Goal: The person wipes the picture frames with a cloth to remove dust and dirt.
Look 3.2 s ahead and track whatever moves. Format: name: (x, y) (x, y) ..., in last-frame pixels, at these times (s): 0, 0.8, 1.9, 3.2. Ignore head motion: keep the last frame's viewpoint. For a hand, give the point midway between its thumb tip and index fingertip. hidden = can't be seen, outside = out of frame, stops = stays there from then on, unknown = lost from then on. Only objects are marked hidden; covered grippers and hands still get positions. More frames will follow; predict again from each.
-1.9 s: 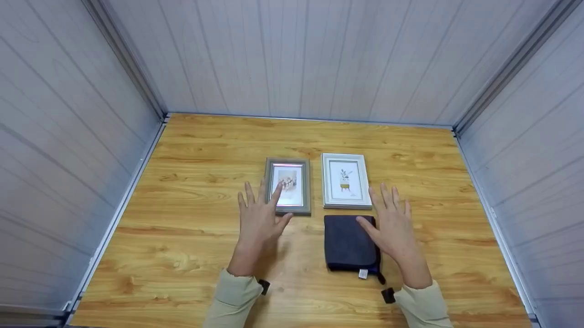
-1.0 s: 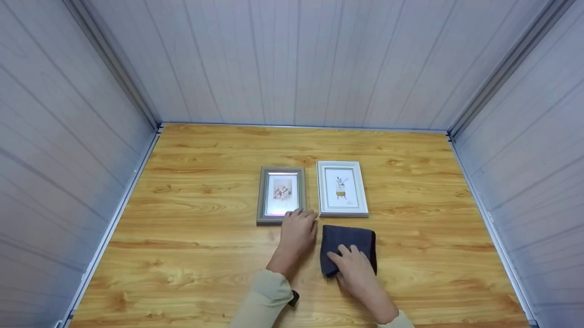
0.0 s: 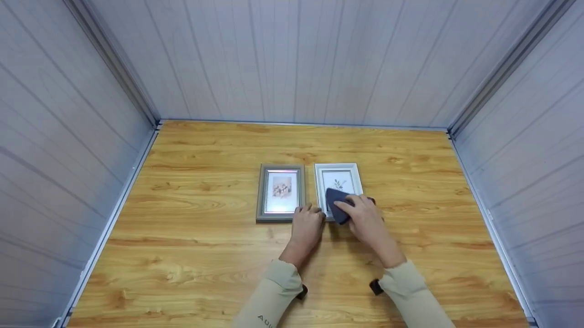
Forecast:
dark navy folded cloth: (345, 205) (346, 209) (345, 195) (343, 179)
right hand: (339, 208) (330, 213) (324, 203) (320, 184)

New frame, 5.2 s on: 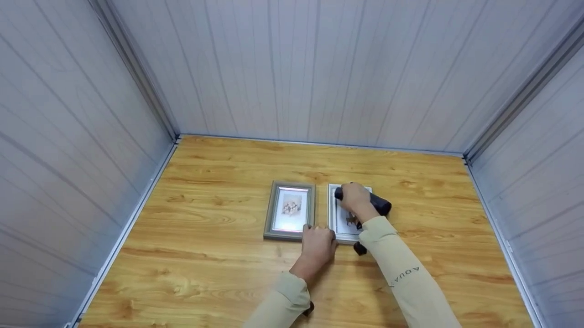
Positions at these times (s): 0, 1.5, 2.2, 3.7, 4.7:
dark navy folded cloth: (365, 202) (377, 203) (377, 203) (378, 202) (376, 214)
right hand: (341, 196) (350, 199) (351, 197) (362, 201) (361, 208)

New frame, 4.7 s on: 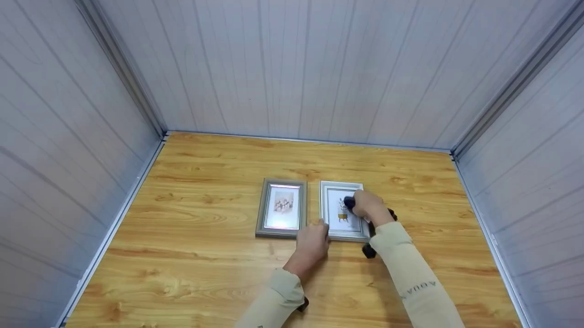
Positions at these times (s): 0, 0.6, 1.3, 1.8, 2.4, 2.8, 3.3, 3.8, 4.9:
dark navy folded cloth: (368, 210) (370, 208) (372, 229) (353, 229) (352, 230) (373, 235) (369, 236) (356, 228) (350, 208)
right hand: (353, 205) (356, 204) (357, 227) (333, 230) (331, 233) (347, 235) (346, 235) (337, 229) (329, 211)

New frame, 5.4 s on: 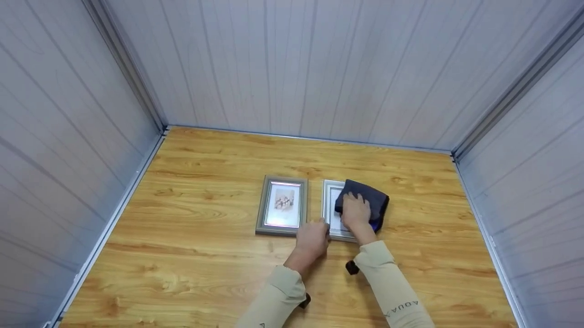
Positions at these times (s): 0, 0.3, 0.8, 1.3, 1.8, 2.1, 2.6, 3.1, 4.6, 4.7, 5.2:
dark navy folded cloth: (362, 203) (365, 225) (353, 212) (369, 206) (363, 230) (352, 219) (360, 203) (367, 231) (369, 203) (369, 204) (371, 224)
right hand: (340, 203) (342, 224) (333, 214) (347, 207) (343, 231) (333, 221) (338, 203) (344, 230) (348, 202) (349, 205) (350, 223)

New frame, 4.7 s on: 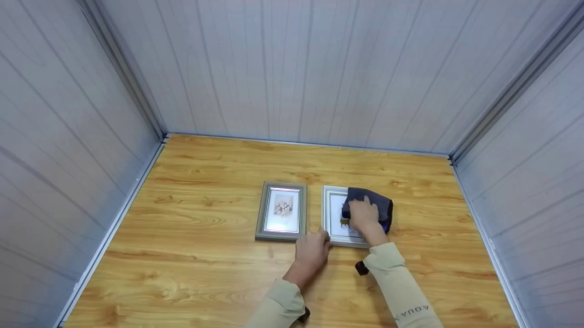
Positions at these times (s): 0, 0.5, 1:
dark navy folded cloth: (368, 209) (371, 228) (351, 208)
right hand: (348, 210) (349, 228) (330, 208)

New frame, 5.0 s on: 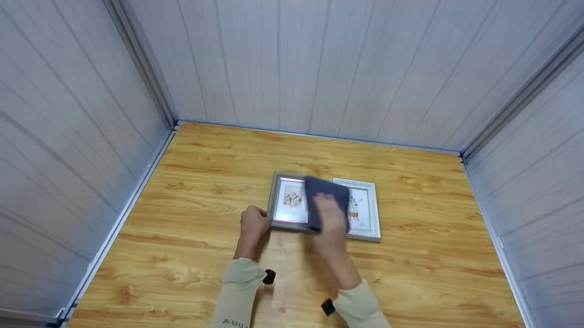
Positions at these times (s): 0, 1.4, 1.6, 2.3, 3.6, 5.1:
dark navy folded cloth: (327, 203) (298, 204) (300, 194) (298, 194) (307, 196) (300, 213)
right hand: (315, 210) (277, 208) (279, 199) (277, 198) (288, 201) (283, 219)

